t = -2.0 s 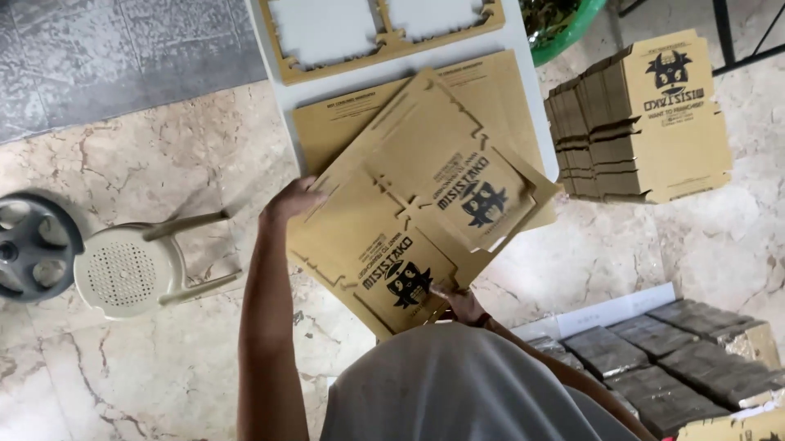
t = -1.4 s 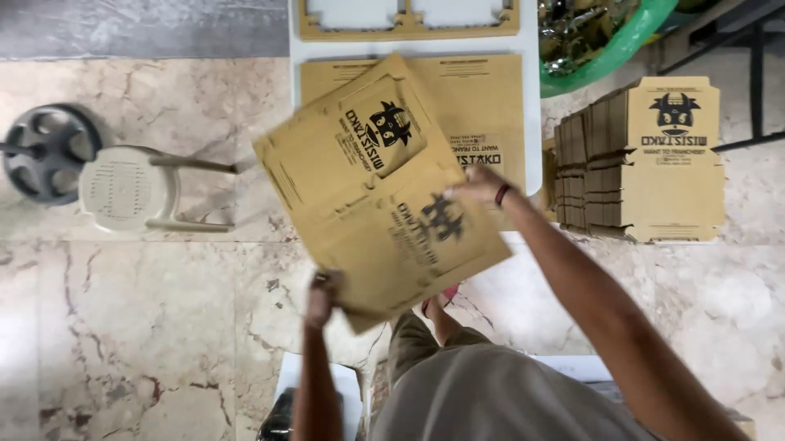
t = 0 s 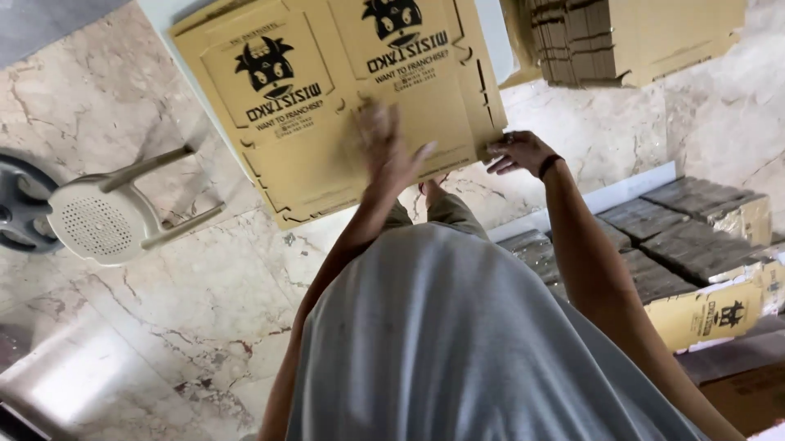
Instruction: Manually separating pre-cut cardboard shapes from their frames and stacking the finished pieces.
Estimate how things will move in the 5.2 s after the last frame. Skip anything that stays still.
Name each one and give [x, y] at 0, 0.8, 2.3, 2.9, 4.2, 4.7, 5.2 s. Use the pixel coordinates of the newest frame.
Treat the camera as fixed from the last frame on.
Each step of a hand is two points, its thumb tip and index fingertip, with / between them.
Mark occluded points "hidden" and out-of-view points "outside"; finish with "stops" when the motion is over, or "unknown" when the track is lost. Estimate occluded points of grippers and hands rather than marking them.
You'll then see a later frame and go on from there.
printed die-cut cardboard sheets: [343, 88] [357, 82] [348, 61] [355, 64] [344, 89] [357, 96] [358, 91]
left hand: [436, 140]/[394, 98] [484, 130]/[439, 71] [468, 128]/[454, 75] [456, 140]/[451, 73] [384, 164]/[434, 136] [391, 143]/[430, 118] [389, 143]/[429, 118]
right hand: [486, 148]/[487, 145] [484, 145]/[484, 151] [493, 116]/[493, 136] [477, 122]/[480, 158] [408, 158]/[400, 183] [385, 176]/[378, 191] [383, 173]/[376, 186]

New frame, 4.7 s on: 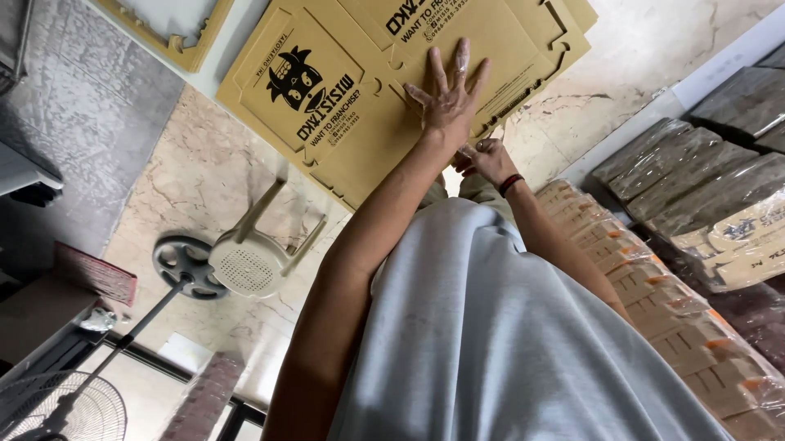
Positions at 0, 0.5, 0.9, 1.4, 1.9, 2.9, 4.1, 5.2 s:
printed die-cut cardboard sheets: [399, 74] [397, 69] [391, 73] [389, 72] [392, 74] [392, 64] [387, 41] [351, 70]
left hand: [452, 105]/[487, 57] [450, 108]/[486, 58] [439, 99]/[490, 52] [457, 119]/[488, 52] [467, 116]/[492, 53] [442, 96]/[493, 60] outside [382, 88]/[399, 118]
right hand: [458, 144]/[456, 163] [455, 143]/[453, 160] [469, 121]/[467, 141] [465, 123]/[482, 153] [470, 120]/[476, 136] [467, 124]/[473, 154] [557, 30]/[553, 18] [551, 18]/[560, 12]

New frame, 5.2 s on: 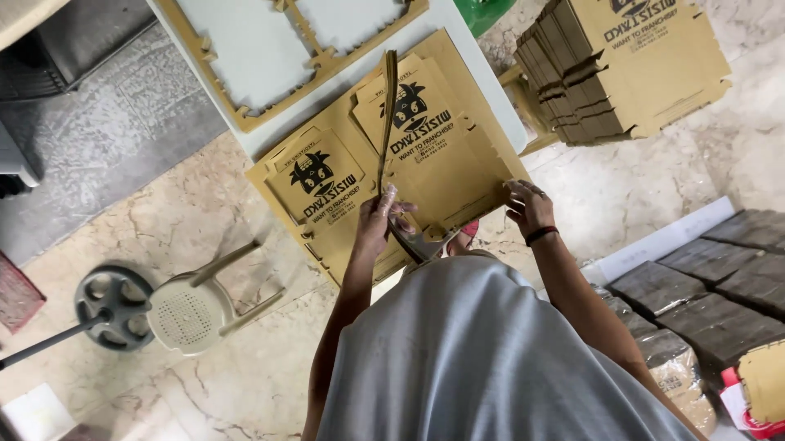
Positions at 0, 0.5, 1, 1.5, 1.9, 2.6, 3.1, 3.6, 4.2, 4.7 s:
printed die-cut cardboard sheets: [368, 172] [364, 183] [374, 186] [382, 182] [389, 172] [389, 172] [389, 172] [389, 172] [381, 185] [379, 190]
printed cardboard box cutouts: [435, 153] [438, 145] [594, 130] outside [674, 26] [655, 23] [683, 2] [653, 22] [584, 101] [584, 101]
left hand: [391, 186]/[396, 209] [435, 169]/[433, 197] [495, 164]/[478, 162] [507, 218]/[505, 209] [548, 220]/[534, 212] [622, 74]/[576, 64] [631, 3]/[575, 4] [595, 43]/[567, 46] [342, 276]/[314, 289] [333, 295]/[332, 294]
right hand: [509, 181]/[515, 181] [503, 186]/[508, 195] [685, 157]/[687, 164] outside [726, 77]/[724, 91] [695, 72]/[701, 54] outside outside [472, 245]/[458, 228] [424, 258]/[415, 244]

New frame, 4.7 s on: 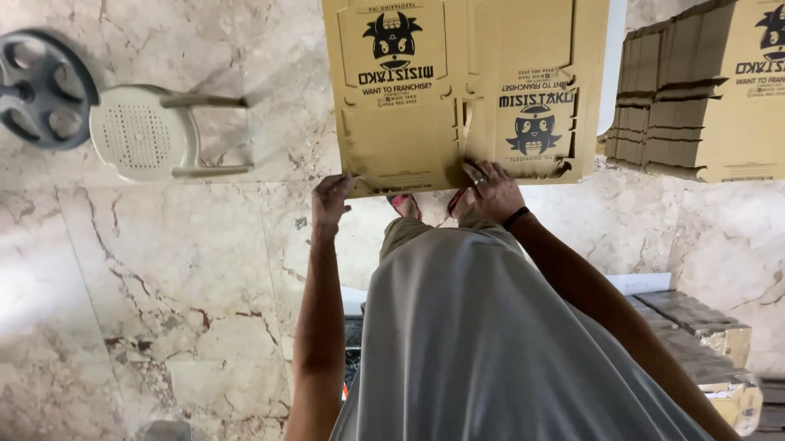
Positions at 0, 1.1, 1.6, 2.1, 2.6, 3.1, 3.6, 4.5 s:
left hand: [351, 178]/[347, 177] [441, 9]/outside outside outside [451, 20]/[458, 22] [451, 14]/outside outside [436, 157]/[434, 94]
right hand: [465, 185]/[465, 166] [462, 169]/[472, 148] [482, 95]/[482, 83] [483, 89]/[481, 80] [501, 85]/[502, 71] [522, 131]/[515, 146] [472, 186]/[471, 185] [444, 180]/[457, 204]

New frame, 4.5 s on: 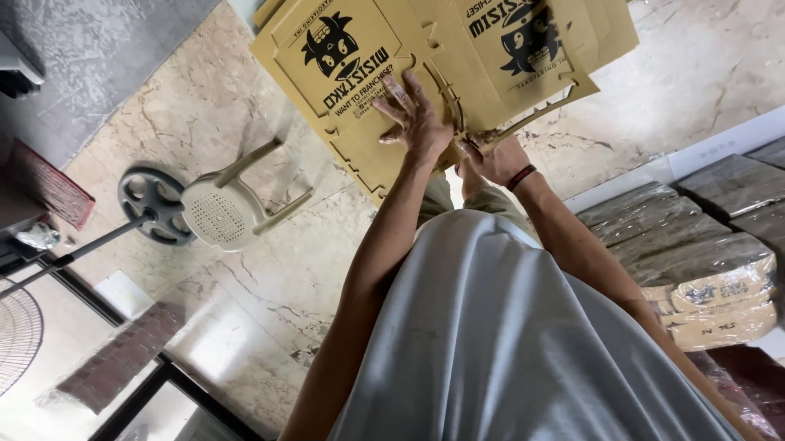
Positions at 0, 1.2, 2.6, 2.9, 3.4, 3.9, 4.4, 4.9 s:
printed die-cut cardboard sheets: [423, 67] [421, 70] [434, 67] [441, 60] [439, 52] [437, 66] [434, 63] [417, 83]
left hand: [439, 131]/[401, 73] [459, 123]/[482, 122] [459, 145]/[426, 85] [443, 146]/[426, 87] [441, 148]/[428, 88] [423, 169]/[448, 127] [409, 163]/[445, 129] [406, 175]/[441, 134]
right hand: [460, 148]/[486, 164] [473, 145]/[479, 135] [466, 139]/[486, 161] [450, 150]/[457, 141] [458, 139]/[467, 146] [442, 158]/[444, 175] [427, 166]/[430, 185] [406, 185]/[421, 190]

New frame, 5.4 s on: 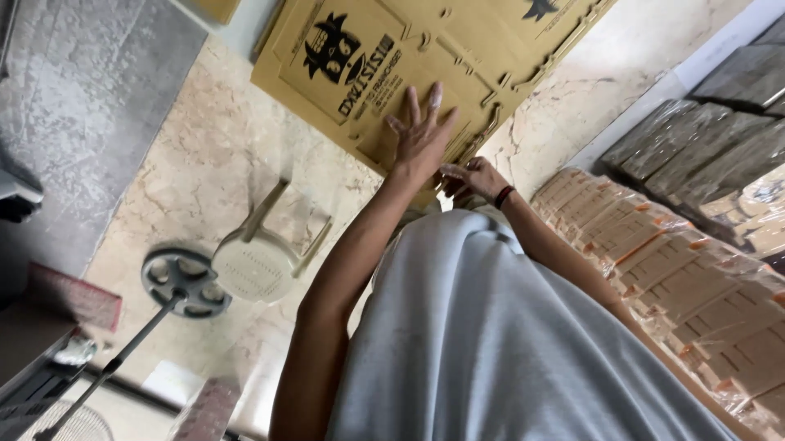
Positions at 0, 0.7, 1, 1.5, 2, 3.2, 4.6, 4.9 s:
printed die-cut cardboard sheets: [429, 51] [439, 24] [444, 18] [429, 17] [420, 14] [428, 11] [427, 20] [427, 13]
left hand: [439, 145]/[460, 107] [461, 166]/[449, 167] [456, 165]/[449, 159] [481, 84]/[449, 61] [516, 132]/[510, 105] [463, 166]/[441, 146] [403, 174]/[379, 168] [404, 173]/[379, 166]
right hand: [438, 170]/[462, 187] [513, 124]/[498, 86] [507, 92]/[504, 89] [490, 46]/[487, 35] [489, 51]/[492, 34] [584, 37]/[596, 17] outside outside

